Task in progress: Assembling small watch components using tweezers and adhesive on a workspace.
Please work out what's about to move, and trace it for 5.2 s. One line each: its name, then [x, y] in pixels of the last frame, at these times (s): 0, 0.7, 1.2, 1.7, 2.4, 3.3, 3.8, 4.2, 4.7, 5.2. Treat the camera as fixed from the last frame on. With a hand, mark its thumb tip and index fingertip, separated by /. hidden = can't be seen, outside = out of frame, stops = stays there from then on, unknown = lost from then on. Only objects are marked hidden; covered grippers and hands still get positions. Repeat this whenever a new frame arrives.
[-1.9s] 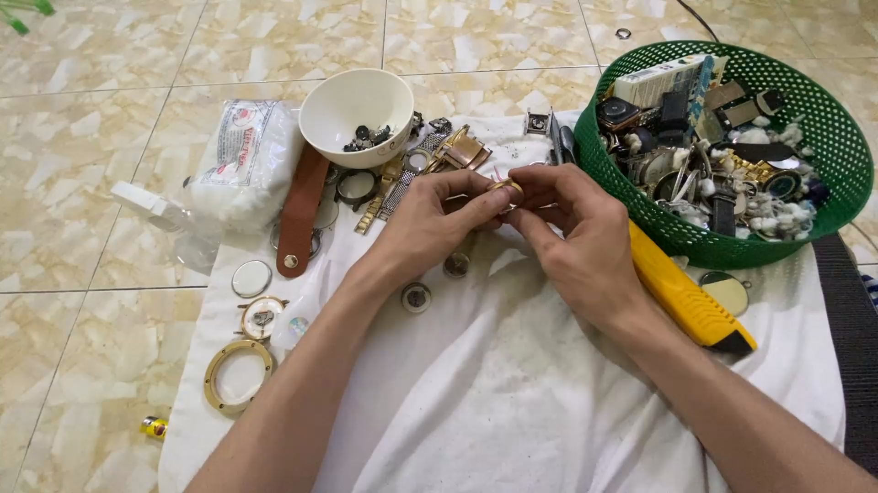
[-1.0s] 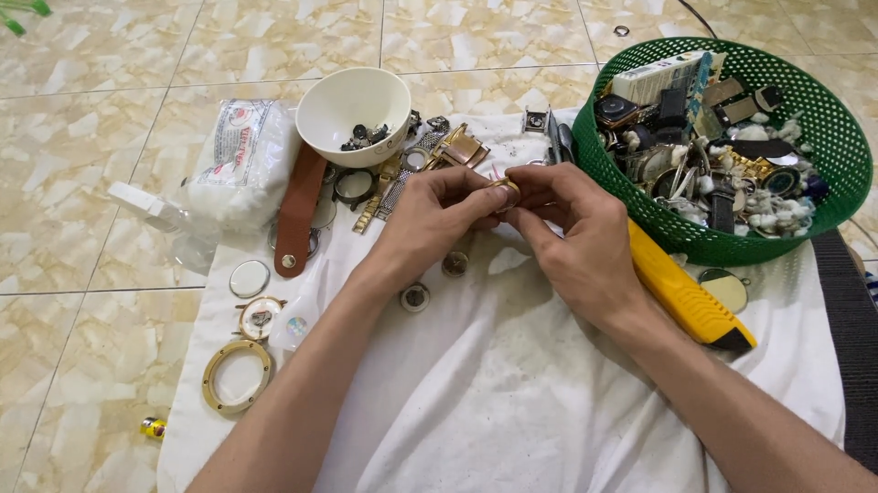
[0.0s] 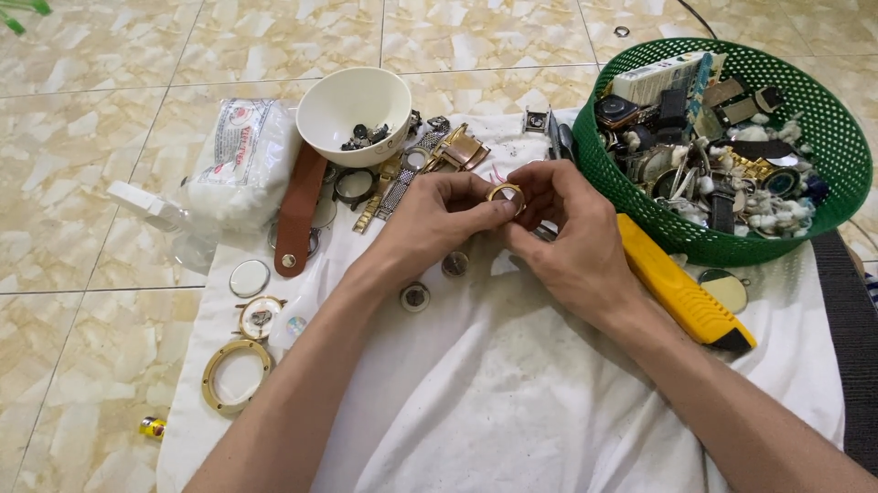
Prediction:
left hand: [511, 215]/[505, 212] [509, 220]/[504, 219] [504, 217]/[501, 220] [507, 220]/[496, 224] [498, 223]/[489, 230] [507, 219]/[493, 225] [506, 214]/[496, 223] [505, 214]/[500, 218] stops
right hand: [495, 224]/[513, 182] [482, 237]/[499, 187] [483, 227]/[496, 182] [480, 231]/[498, 185] [484, 237]/[490, 187] [485, 236]/[491, 183] [482, 227]/[500, 183] stops

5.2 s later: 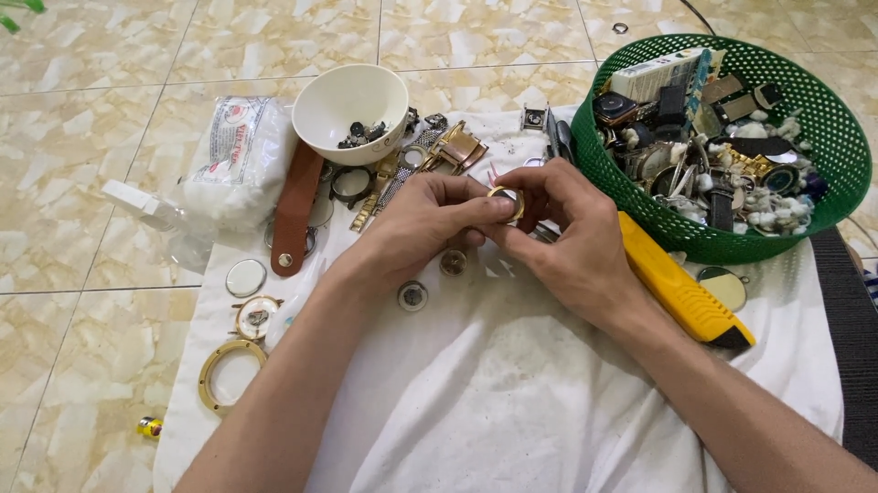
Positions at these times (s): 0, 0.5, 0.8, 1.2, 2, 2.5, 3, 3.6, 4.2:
left hand: [504, 211]/[499, 216] [502, 211]/[498, 212] [504, 204]/[504, 197] [505, 205]/[508, 191] [507, 216]/[508, 191] [509, 208]/[507, 191] [502, 198]/[502, 186] [495, 188]/[500, 175] [493, 204]/[495, 200]
right hand: [483, 226]/[498, 182] [487, 226]/[497, 183] [515, 208]/[500, 177] [517, 208]/[500, 179] [520, 206]/[510, 191] [522, 204]/[513, 192] [518, 201]/[509, 189] [507, 207]/[506, 187] [509, 206]/[511, 198]

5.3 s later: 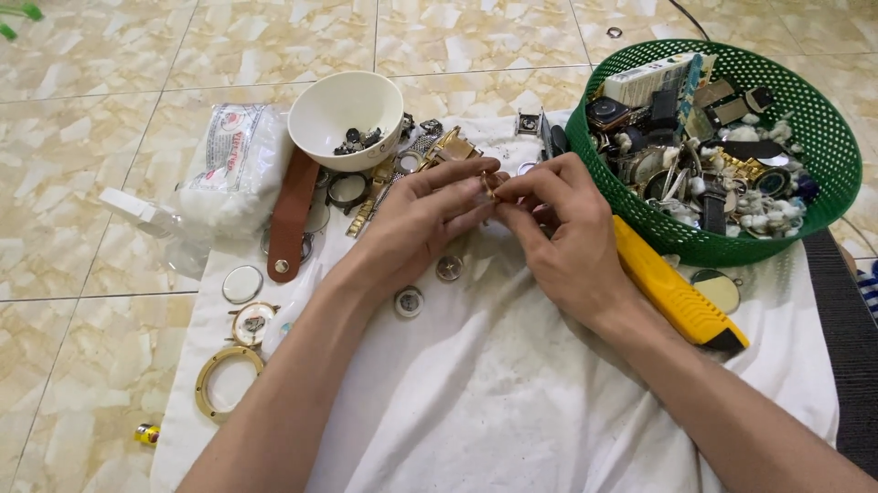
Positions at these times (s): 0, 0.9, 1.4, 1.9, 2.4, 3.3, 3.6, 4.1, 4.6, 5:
small gold watch case: [488, 186] [474, 177] [468, 177] [461, 172] [482, 189] [488, 197] stops
left hand: [481, 182]/[496, 162] [470, 178]/[472, 159] [456, 168]/[466, 157] [434, 143]/[460, 149] [475, 199]/[475, 164] [485, 201]/[486, 167] [489, 209]/[489, 170] [493, 205]/[492, 174] [493, 198]/[492, 176] [493, 202]/[490, 186]
right hand: [500, 204]/[501, 191] [494, 220]/[480, 208] [480, 233]/[473, 205] [482, 229]/[478, 203] [511, 197]/[511, 184] [501, 208]/[503, 185] stops

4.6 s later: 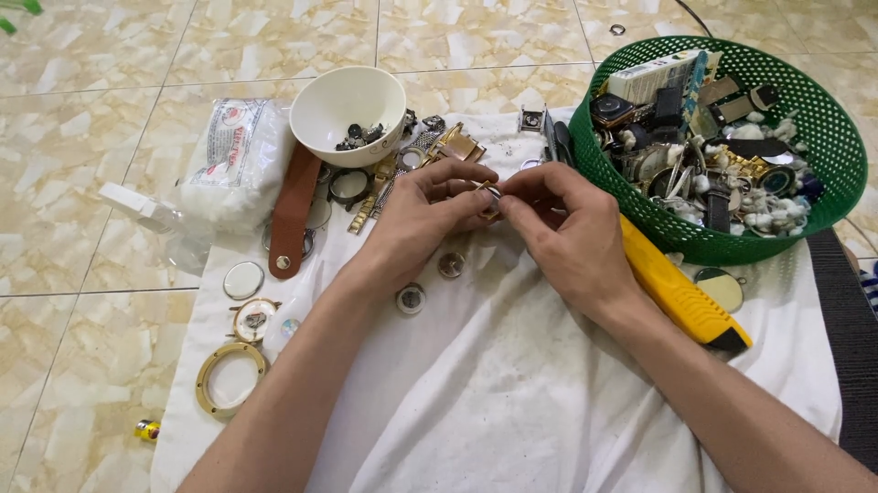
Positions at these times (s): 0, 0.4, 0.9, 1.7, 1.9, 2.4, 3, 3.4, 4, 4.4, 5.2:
small gold watch case: [487, 199] [489, 199] [501, 195] [497, 191] [497, 185] [502, 182] [495, 184] [484, 191] [500, 193] stops
clear round watch crystal: [492, 193] [495, 195] hidden hidden hidden hidden hidden hidden [522, 180] [508, 190] [503, 199]
left hand: [496, 195]/[495, 173] [495, 199]/[492, 184] [502, 207]/[502, 183] [482, 182]/[494, 167] [479, 182]/[489, 160] [483, 188]/[493, 161] [487, 195]/[494, 166] [485, 201]/[494, 174] [496, 198]/[493, 174] stops
right hand: [505, 204]/[499, 192] [505, 205]/[505, 188] [509, 209]/[514, 192] [511, 203]/[511, 191] [513, 202]/[518, 170] [520, 198]/[547, 152] [505, 197]/[514, 170] [511, 196]/[509, 178] [533, 184]/[533, 168] [510, 195]/[511, 183] [519, 197]/[511, 180]

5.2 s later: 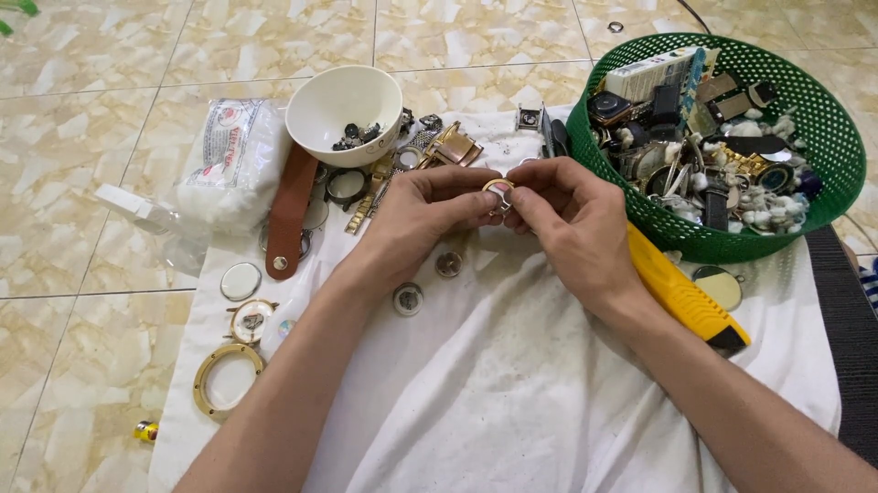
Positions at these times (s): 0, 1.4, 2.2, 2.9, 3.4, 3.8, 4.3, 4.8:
small gold watch case: [499, 194] [495, 197] [495, 190] [495, 185] [493, 186] [484, 182] stops
right hand: [516, 195]/[509, 178] [508, 203]/[502, 199] [512, 197]/[509, 195] [511, 198]/[507, 184] [512, 198]/[510, 188] [514, 204]/[520, 165] [513, 206]/[512, 175] [509, 203]/[506, 179]

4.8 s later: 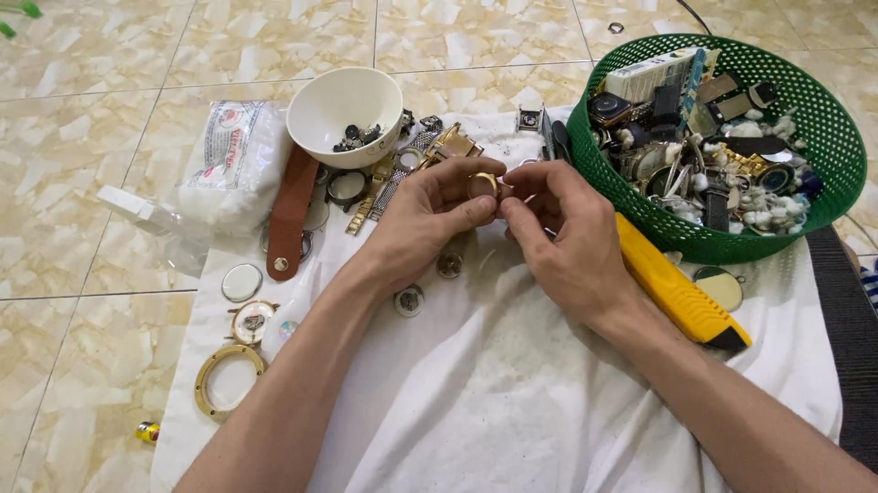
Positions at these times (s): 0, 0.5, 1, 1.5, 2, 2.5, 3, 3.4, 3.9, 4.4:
small gold watch case: [483, 188] [480, 191] [496, 179] [498, 183] [500, 196] [494, 182] [489, 187] stops
left hand: [499, 203]/[503, 164] [496, 207]/[498, 170] [492, 181]/[499, 155] [495, 188]/[497, 172] [503, 210]/[503, 188] [489, 188]/[491, 168] [503, 204]/[497, 175] [497, 192]/[494, 172] stops
right hand: [510, 204]/[506, 181] [507, 205]/[506, 183] [508, 200]/[506, 180] [509, 196]/[511, 183] [511, 203]/[507, 194] [505, 199]/[510, 180] [503, 206]/[509, 183] [498, 206]/[509, 185] [479, 215]/[489, 172] [492, 217]/[491, 173]

